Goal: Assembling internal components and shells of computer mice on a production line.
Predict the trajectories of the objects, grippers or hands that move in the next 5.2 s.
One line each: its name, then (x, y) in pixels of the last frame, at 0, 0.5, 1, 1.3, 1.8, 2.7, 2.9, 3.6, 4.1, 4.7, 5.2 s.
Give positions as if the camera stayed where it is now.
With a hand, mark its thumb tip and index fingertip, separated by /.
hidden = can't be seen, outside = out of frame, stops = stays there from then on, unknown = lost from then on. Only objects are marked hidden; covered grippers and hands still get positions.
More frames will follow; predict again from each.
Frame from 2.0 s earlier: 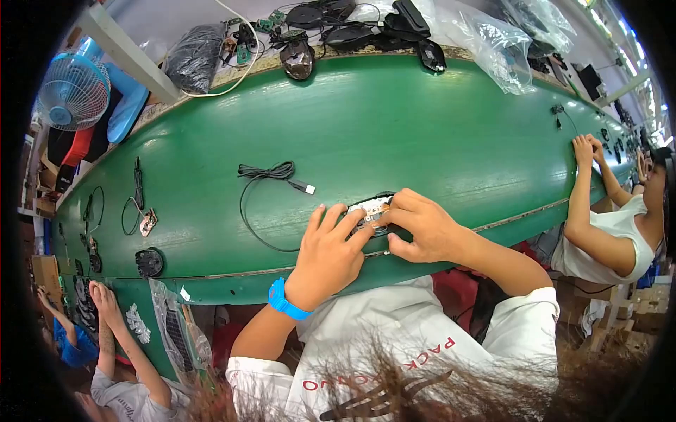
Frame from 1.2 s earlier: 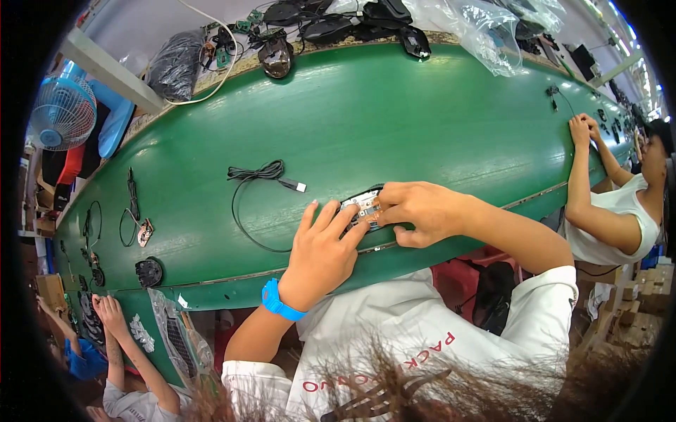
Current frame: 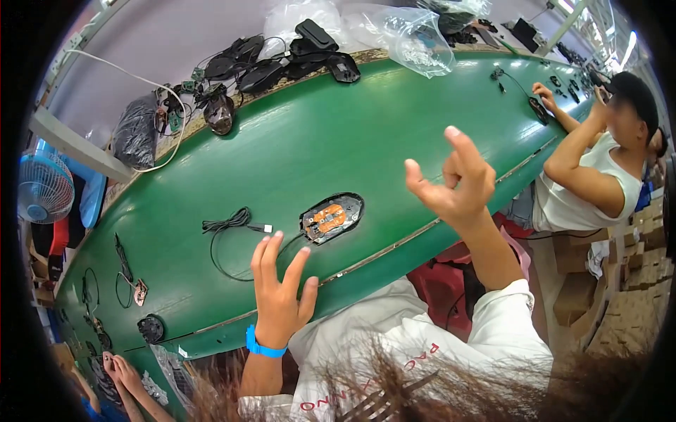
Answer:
black mouse bottom shell: (151, 328) (151, 328) (151, 328) (151, 328) (151, 328) (151, 328) (163, 328) (197, 293) (227, 260) (231, 251) (254, 244)
left hand: (308, 279)/(306, 252) (301, 295)/(296, 271) (305, 286)/(302, 268) (280, 279)/(280, 275) (281, 270)/(280, 269) (183, 325)/(150, 315) (176, 329)/(144, 320) (217, 301)/(158, 296) (231, 264)/(187, 239) (260, 259)/(211, 235) (264, 300)/(223, 279)
right hand: (404, 151)/(434, 110) (397, 144)/(435, 92) (373, 153)/(384, 110) (372, 150)/(380, 137) (359, 161)/(372, 164) (351, 325)/(363, 315) (349, 326)/(357, 319) (343, 327)/(352, 319) (340, 330)/(344, 320) (332, 330)/(338, 318) (384, 82)/(386, 83)

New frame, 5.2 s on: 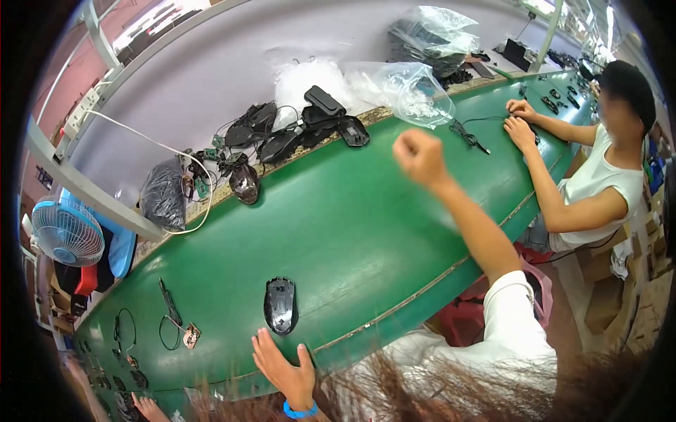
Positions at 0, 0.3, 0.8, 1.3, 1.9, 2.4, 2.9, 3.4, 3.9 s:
left hand: (299, 348)/(261, 329) (306, 344)/(271, 326) (311, 345)/(276, 325) (313, 341)/(280, 322) (309, 336)/(284, 316) (317, 331)/(290, 313) (314, 337)/(290, 319) (330, 308)/(320, 286) (351, 283)/(349, 261)
right hand: (397, 144)/(399, 144) (429, 127)/(432, 114) (434, 124)/(433, 117) (442, 118)/(439, 110) (402, 182)/(398, 178) (407, 190)/(403, 185) (396, 210)/(392, 204) (369, 227)/(369, 222) (376, 218)/(378, 214)

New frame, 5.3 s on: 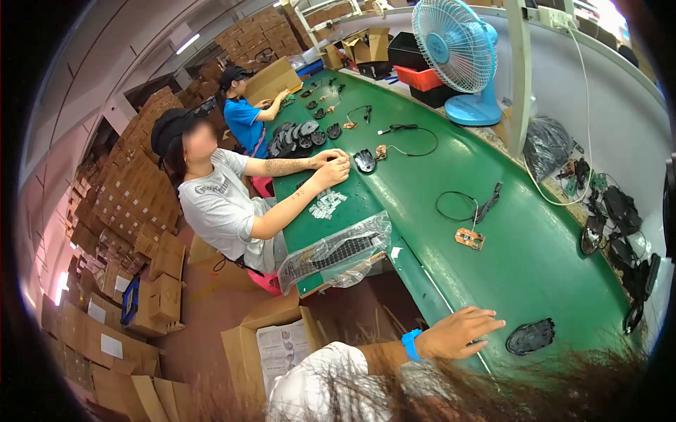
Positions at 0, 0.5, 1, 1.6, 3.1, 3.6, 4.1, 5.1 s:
left hand: (483, 342)/(504, 321) (483, 342)/(504, 323) (484, 344)/(501, 328) (486, 336)/(505, 304) (481, 321)/(487, 292) (480, 334)/(490, 315) (487, 338)/(497, 318) (487, 341)/(498, 323)

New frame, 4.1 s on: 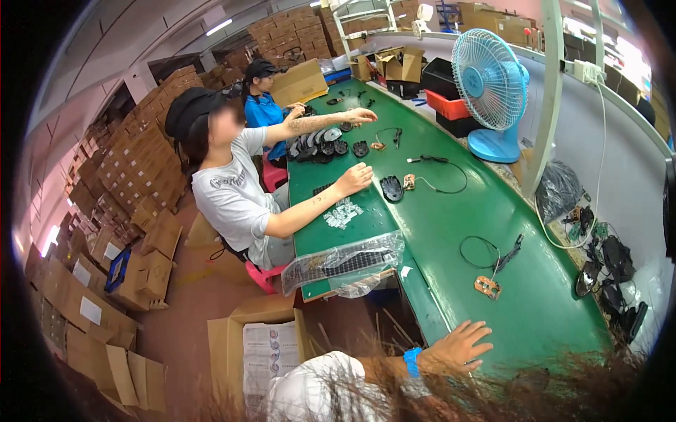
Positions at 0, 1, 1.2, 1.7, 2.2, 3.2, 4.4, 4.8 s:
black mouse bottom shell: (533, 371) (533, 371) (533, 371) (533, 371) (533, 371) (565, 392) (577, 371) (578, 368)
small clear plastic lens: hidden hidden hidden hidden hidden (562, 393) (552, 407) (554, 407)
left hand: (478, 364)/(490, 347) (478, 367)/(491, 351) (478, 366)/(491, 350) (477, 365)/(490, 351) (475, 366)/(488, 352) (514, 400)/(551, 383) (517, 392)/(555, 371) (520, 388)/(556, 364)
right hand: (571, 405)/(575, 401) (563, 407)/(566, 406) (564, 409)/(566, 409) (554, 409)/(557, 413) (553, 406)/(558, 406) (562, 397)/(565, 392) (550, 411)/(555, 406) (549, 410)/(556, 405)

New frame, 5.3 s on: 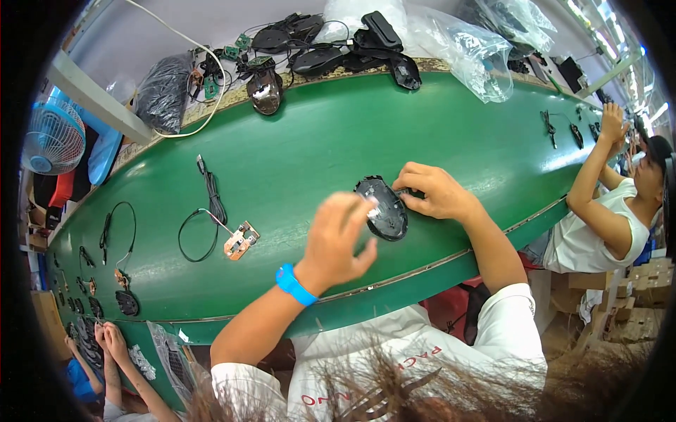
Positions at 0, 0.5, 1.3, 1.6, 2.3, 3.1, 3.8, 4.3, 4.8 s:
black mouse bottom shell: (382, 208) (381, 211) (366, 214) (370, 207) (366, 206) (368, 211) (373, 211) stops
small clear plastic lens: (411, 173) (405, 174) (397, 188) (398, 192) (399, 190) (402, 183) (377, 206) stops
left hand: (370, 244)/(376, 198) (357, 231)/(364, 193) (358, 224)/(346, 193) (372, 232)/(360, 189) (364, 241)/(375, 201) (372, 237)/(358, 183) (382, 236)/(369, 184) (383, 235)/(375, 188) (377, 236)/(375, 201)
right hand: (404, 196)/(397, 187) (410, 177)/(400, 172) (400, 193)/(399, 184) (402, 190)/(407, 183) (401, 193)/(389, 184) (413, 181)/(409, 174) (386, 213)/(384, 202) (387, 208)/(384, 202) (394, 197)/(392, 192)

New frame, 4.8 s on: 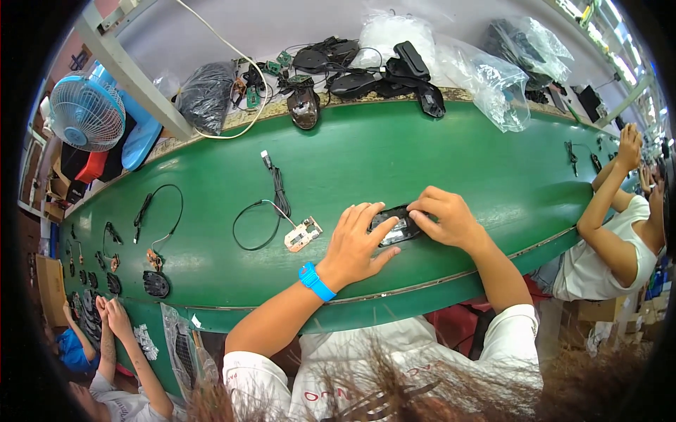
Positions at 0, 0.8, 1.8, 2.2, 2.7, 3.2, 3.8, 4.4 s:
black mouse bottom shell: (396, 225) (409, 223) (410, 224) (417, 223) (434, 237) stops
orange circuit board with USB cable: (303, 234) (303, 234) (303, 234) (322, 232) (373, 211) (412, 195) (445, 201) (448, 211)
small clear plastic lens: (400, 224) (408, 222) (418, 216) stops
left hand: (395, 250)/(396, 217) (399, 248)/(405, 225) (331, 299)/(336, 288) (297, 219)/(304, 214) (354, 220)/(356, 213) (393, 223)/(396, 208) (379, 230)/(376, 222) (389, 226)/(386, 223)
right hand: (413, 215)/(412, 211) (425, 203)/(424, 201) (430, 190)/(428, 188) (428, 189)/(428, 188) (372, 227)/(388, 204) (408, 215)/(412, 193) (444, 215)/(446, 201) (449, 225)/(451, 213)

